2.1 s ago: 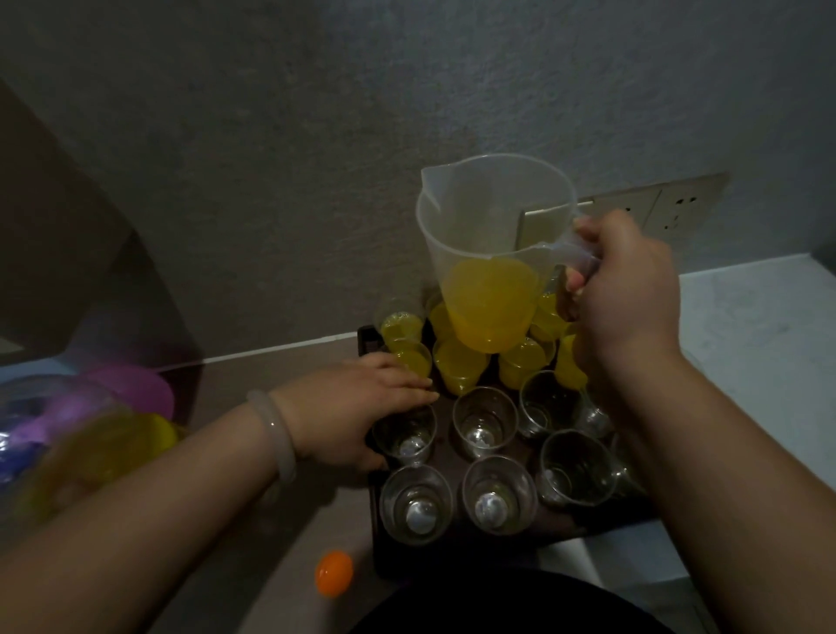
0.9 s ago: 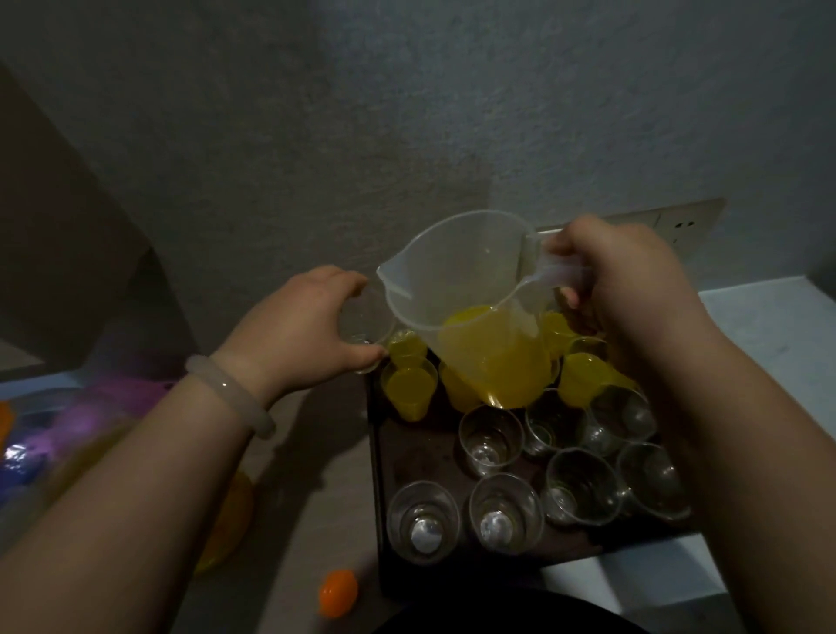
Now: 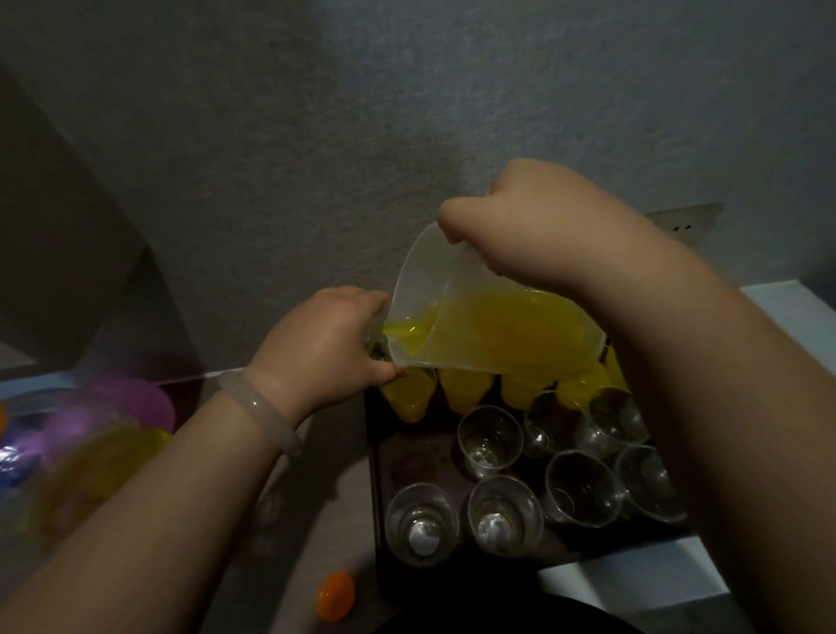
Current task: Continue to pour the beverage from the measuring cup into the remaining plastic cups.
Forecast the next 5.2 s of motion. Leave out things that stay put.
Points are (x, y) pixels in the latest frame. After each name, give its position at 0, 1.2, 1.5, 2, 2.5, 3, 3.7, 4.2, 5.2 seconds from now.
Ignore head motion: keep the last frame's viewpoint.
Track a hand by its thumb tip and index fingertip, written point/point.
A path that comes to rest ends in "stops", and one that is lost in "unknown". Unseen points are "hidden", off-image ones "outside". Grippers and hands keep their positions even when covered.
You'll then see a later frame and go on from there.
clear plastic measuring jug: (490, 307) (488, 302) (489, 296) (489, 298) (499, 294) (515, 288) (526, 295) (527, 299) (588, 266)
small clear plastic cup: (384, 335) (382, 338) (382, 334) (374, 332) (375, 343) (413, 413) (424, 440) (420, 445) hidden
left hand: (412, 363)/(396, 306) (408, 366)/(395, 297) (409, 362)/(394, 287) (404, 357)/(382, 275) (399, 371)/(392, 276) (413, 442)/(458, 368) (421, 454)/(468, 398) (409, 457)/(464, 404) (492, 452)/(537, 395)
right hand: (442, 214)/(485, 254) (419, 201)/(470, 230) (417, 190)/(465, 225) (452, 197)/(494, 234) (577, 214)/(578, 258) (606, 229)/(588, 258) (614, 239)/(603, 265) (613, 243)/(598, 286) (678, 233)/(665, 265)

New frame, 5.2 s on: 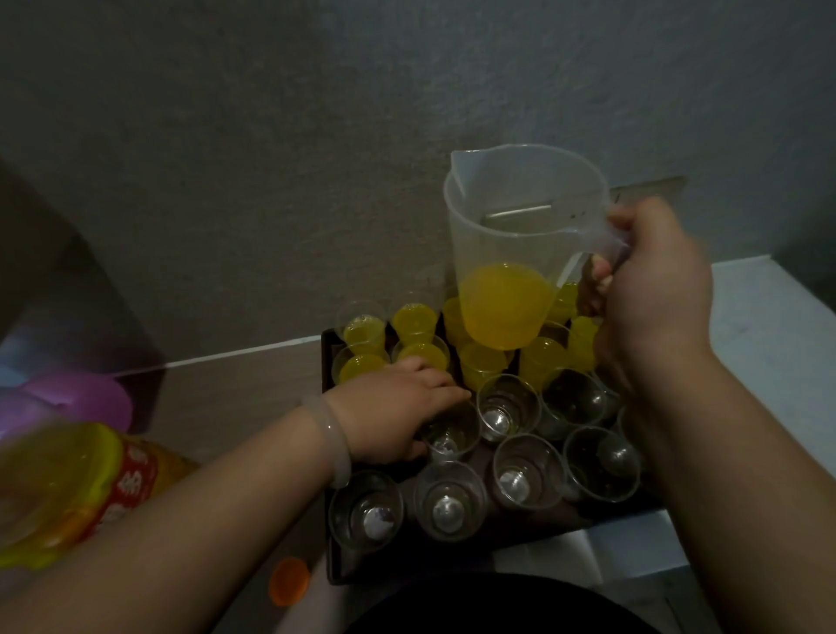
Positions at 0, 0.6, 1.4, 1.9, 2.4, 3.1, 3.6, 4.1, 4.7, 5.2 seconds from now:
clear plastic measuring jug: (517, 247) (514, 251) (480, 266) (463, 273) (466, 258) (463, 249) (460, 245) (463, 241) (455, 259) (504, 242)
small clear plastic cup: (448, 430) (446, 431) (369, 300) (358, 293) (363, 297) (366, 299) (362, 298) (362, 297) (354, 300) (367, 308)
left hand: (438, 438)/(486, 380) (439, 442)/(488, 379) (391, 329)/(383, 246) (377, 322)/(374, 241) (384, 328)/(385, 251) (386, 327)/(380, 250) (385, 323)/(380, 245) (385, 319)/(379, 239) (378, 318)/(375, 238) (392, 328)/(375, 227)
right hand: (610, 210)/(588, 244) (604, 216)/(585, 260) (560, 186)/(561, 229) (441, 170)/(478, 215) (396, 162)/(440, 195) (370, 150)/(411, 170) (367, 144)/(410, 172) (376, 140)/(418, 166) (465, 157)/(497, 202) (574, 156)/(582, 199)

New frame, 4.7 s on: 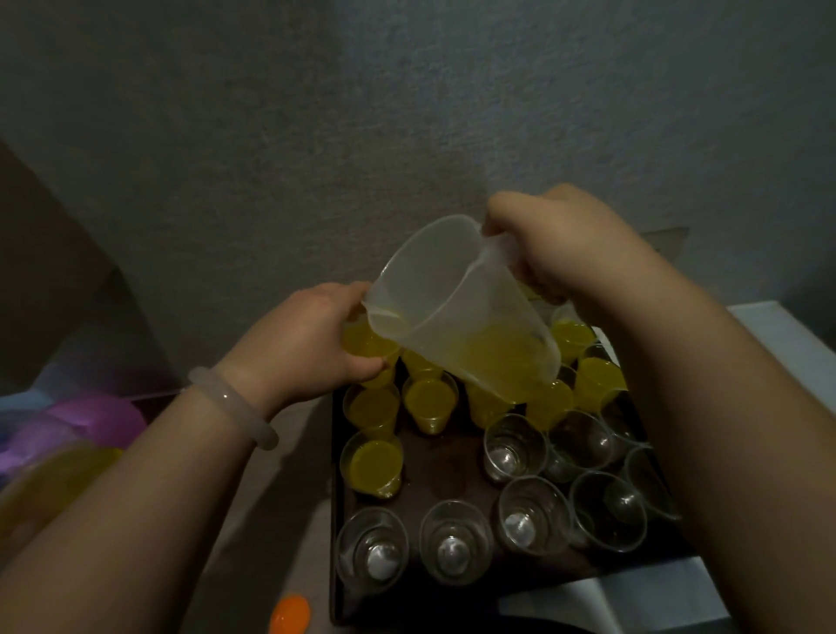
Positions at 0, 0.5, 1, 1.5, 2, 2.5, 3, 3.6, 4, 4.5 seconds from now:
clear plastic measuring jug: (466, 309) (512, 293) (528, 288) (528, 284) (528, 289) (534, 299) (565, 299) (608, 287) (617, 275) (554, 274)
small clear plastic cup: (370, 340) (381, 348) (455, 407) (457, 418) (452, 451) (451, 457) stops
small clear plastic cup: (513, 448) (513, 448) (513, 448) (513, 448) (513, 448) (513, 448) (513, 448) (516, 442) (521, 419) (424, 322)
left hand: (391, 357)/(391, 281) (404, 368)/(392, 272) (468, 431)/(488, 343) (473, 439)/(500, 362) (459, 468)/(487, 402) (457, 479)/(490, 405) (510, 448)/(539, 375) (525, 459)/(562, 397) (537, 440)/(560, 359) (449, 338)/(441, 265)
right hand: (477, 217)/(506, 259) (578, 218)/(585, 259) (603, 226)/(611, 278) (604, 228)/(602, 276) (602, 237)/(593, 280) (606, 244)/(593, 288) (642, 246)/(625, 292) (691, 238)/(675, 279) (707, 227)/(689, 269) (637, 204)/(649, 249)

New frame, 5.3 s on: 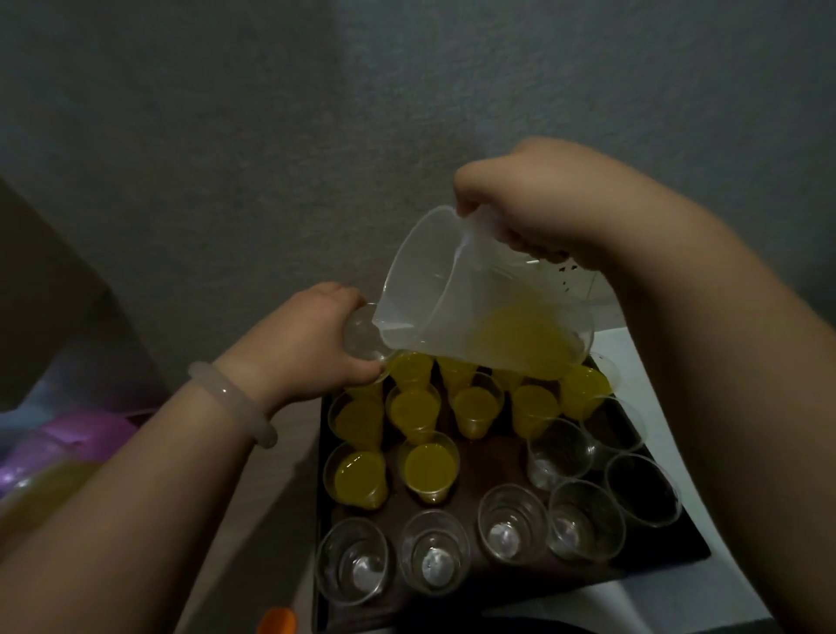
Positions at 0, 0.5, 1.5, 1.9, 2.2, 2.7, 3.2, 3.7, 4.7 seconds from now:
clear plastic measuring jug: (478, 295) (473, 286) hidden hidden hidden (479, 312) (518, 301) (553, 272) (568, 276)
small clear plastic cup: (372, 336) (376, 335) (379, 345) (381, 349) (381, 349) (376, 351) (392, 345) (468, 385) (495, 443)
left hand: (391, 359)/(376, 295) (396, 363)/(389, 294) (398, 371)/(390, 307) (400, 371)/(388, 318) (403, 370)/(393, 315) (400, 369)/(385, 303) (416, 360)/(397, 290) (504, 422)/(493, 337) (499, 462)/(529, 396)
right hand: (452, 200)/(497, 234) (406, 194)/(443, 231) unknown

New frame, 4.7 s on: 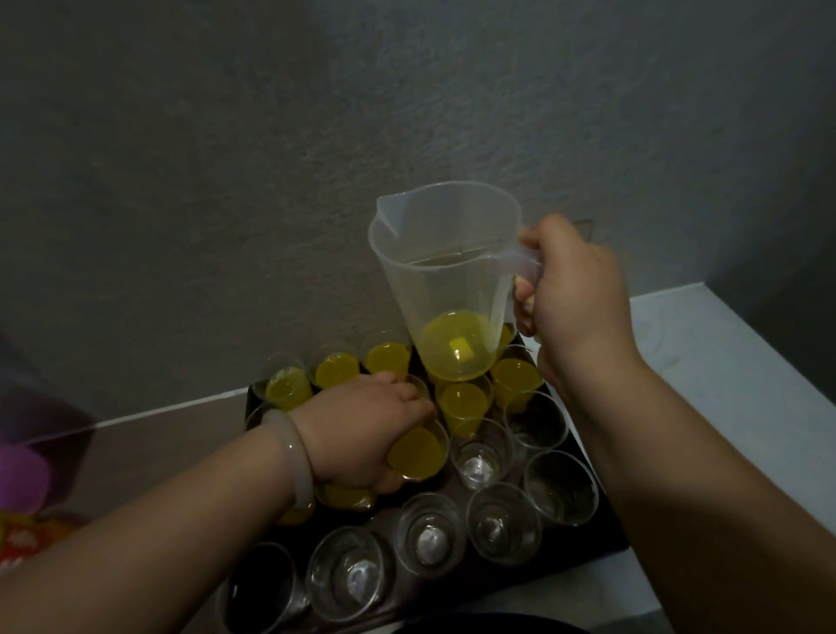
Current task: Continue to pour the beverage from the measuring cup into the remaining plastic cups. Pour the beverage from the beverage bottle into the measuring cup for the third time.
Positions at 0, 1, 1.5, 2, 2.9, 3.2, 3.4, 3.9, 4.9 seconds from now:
clear plastic measuring jug: (451, 280) (437, 284) (348, 290) (171, 353) (82, 446) (96, 477) (106, 502) (133, 521) (139, 518)
small clear plastic cup: (417, 450) (412, 461) (414, 469) stops
large beverage bottle with orange handle: (23, 539) (23, 539) (23, 539) (23, 539) (23, 539) (23, 539) (23, 539) (23, 539) outside
left hand: (410, 474)/(445, 400) (411, 484)/(450, 400) (306, 487)/(313, 426) (147, 491)/(148, 439) (58, 588)/(59, 523) outside/(57, 561) outside/(46, 588) outside/(1, 617) outside
right hand: (525, 234)/(508, 273) (509, 252)/(504, 303) (406, 264)/(386, 308) (193, 330)/(148, 398) (58, 456)/(33, 508) (55, 513)/(40, 559) (73, 547)/(36, 594) (92, 596)/(67, 626) outside

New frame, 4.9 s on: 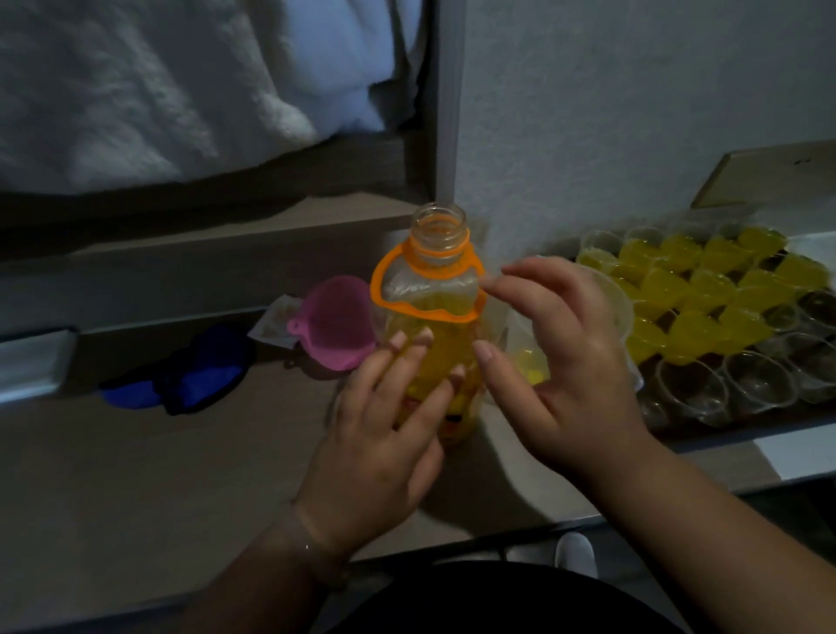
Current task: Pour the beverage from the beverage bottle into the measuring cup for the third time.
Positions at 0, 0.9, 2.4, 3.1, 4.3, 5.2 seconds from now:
large beverage bottle with orange handle: (434, 333) (452, 330) (424, 344) stops
left hand: (432, 424)/(456, 370) (470, 405)/(431, 332) (396, 424)/(465, 310) (399, 417)/(496, 304) (397, 403)/(515, 298) (399, 404)/(521, 301)
right hand: (483, 334)/(489, 277) (473, 325)/(472, 307) (480, 308)/(510, 239) (502, 394)/(514, 267) (507, 391)/(536, 276) (504, 394)/(539, 281)

